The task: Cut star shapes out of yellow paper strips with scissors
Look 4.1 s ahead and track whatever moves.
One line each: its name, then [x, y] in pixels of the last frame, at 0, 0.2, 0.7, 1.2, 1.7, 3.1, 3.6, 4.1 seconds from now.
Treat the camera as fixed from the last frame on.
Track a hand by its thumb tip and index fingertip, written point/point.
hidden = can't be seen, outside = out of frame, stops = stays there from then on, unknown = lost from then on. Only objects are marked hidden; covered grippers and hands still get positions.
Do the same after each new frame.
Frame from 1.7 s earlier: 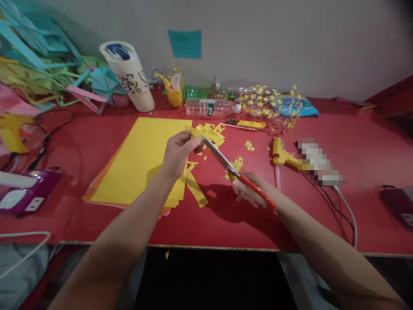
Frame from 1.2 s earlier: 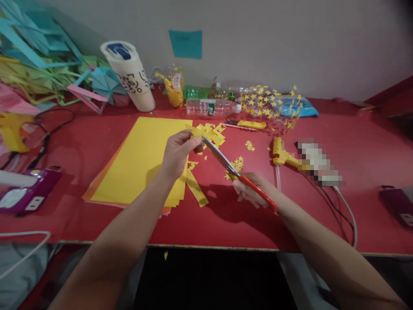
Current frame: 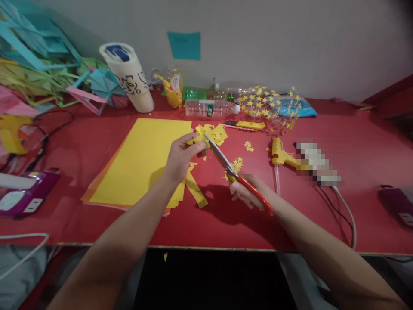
left hand: [204, 143]/[205, 147] [205, 145]/[206, 149] [203, 145]/[204, 150] [202, 143]/[203, 146] [207, 141]/[207, 148] [199, 141]/[200, 148] [198, 140]/[198, 146] [197, 140]/[196, 147]

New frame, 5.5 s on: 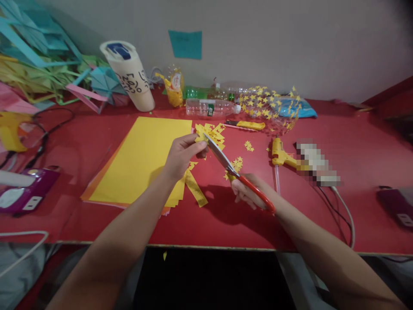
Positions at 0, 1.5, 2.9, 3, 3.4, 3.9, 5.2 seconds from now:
left hand: [205, 144]/[205, 151] [198, 136]/[198, 144] [199, 140]/[199, 146] [199, 140]/[198, 146] [199, 141]/[198, 146] [199, 140]/[198, 145] [203, 145]/[196, 149]

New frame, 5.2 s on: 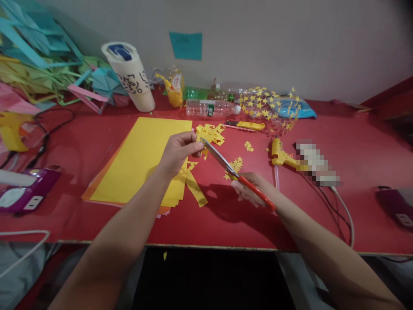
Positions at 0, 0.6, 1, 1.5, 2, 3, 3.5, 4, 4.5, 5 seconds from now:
small yellow paper piece: [201, 142] [201, 143] [200, 138] [200, 136] [201, 136] [199, 132] [200, 133] [200, 133] [199, 134] [201, 137]
left hand: [203, 145]/[196, 149] [204, 146]/[198, 150] [202, 144]/[198, 145] [198, 138]/[199, 141] [200, 140]/[200, 145] [200, 139]/[197, 142] [200, 140]/[197, 142] [199, 140]/[197, 141] [198, 138]/[197, 142] [201, 142]/[198, 145]

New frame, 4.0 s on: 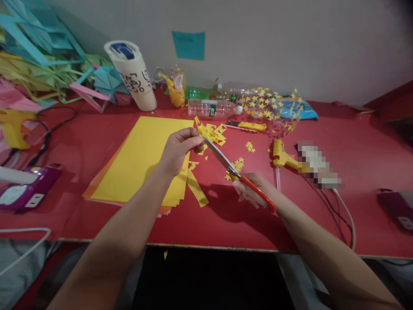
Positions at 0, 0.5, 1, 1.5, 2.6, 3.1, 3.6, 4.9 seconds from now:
red-handled scissors: [237, 175] [237, 175] [237, 175] [236, 175] [236, 175] [259, 153] [271, 147] [263, 151]
small yellow paper piece: [202, 133] [201, 134] [203, 137] [205, 139] [206, 139] [220, 155] hidden hidden
left hand: [201, 140]/[199, 141] [200, 138]/[199, 142] [203, 142]/[200, 145] [206, 143]/[202, 148] [206, 142]/[202, 147] [220, 158]/[219, 162] [219, 156]/[224, 157] [209, 158]/[207, 141]
right hand: [224, 186]/[241, 193] [225, 185]/[241, 192] [226, 187]/[244, 193] [225, 186]/[242, 193] [222, 183]/[239, 193] [245, 157]/[250, 172] [257, 147]/[259, 164] [247, 154]/[253, 168]

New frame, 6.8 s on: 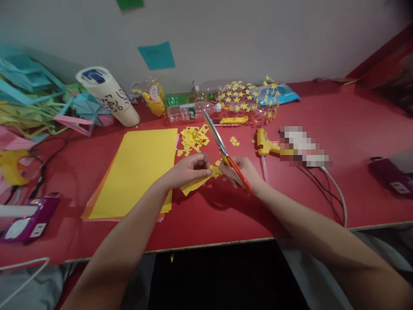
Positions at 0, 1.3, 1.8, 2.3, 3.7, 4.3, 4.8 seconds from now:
red-handled scissors: [226, 156] [221, 158] [216, 168] [216, 170] stops
long yellow paper strip: [196, 183] [186, 165] [180, 164] [183, 164] [183, 164] [191, 164] [197, 157]
left hand: [213, 173]/[206, 171] [189, 149]/[186, 151] [180, 147]/[178, 150] [181, 147]/[180, 150] [180, 147]/[180, 152] [179, 147]/[180, 156] [181, 149]/[183, 159]
right hand: [213, 167]/[226, 172] [210, 171]/[228, 174] [206, 179]/[226, 180] [206, 181]/[226, 182] [204, 181]/[222, 185] [204, 181]/[223, 184] [206, 180]/[221, 189]

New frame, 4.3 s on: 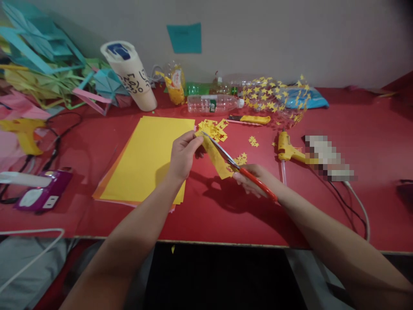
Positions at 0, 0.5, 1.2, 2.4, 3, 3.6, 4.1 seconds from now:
long yellow paper strip: [216, 157] [224, 150] [223, 150] [213, 156] [193, 143] stops
left hand: [202, 137]/[202, 147] [205, 139]/[205, 150] [205, 140]/[206, 150] [202, 138]/[201, 143] [201, 133]/[199, 137] [200, 137]/[197, 138] [201, 138]/[198, 140]

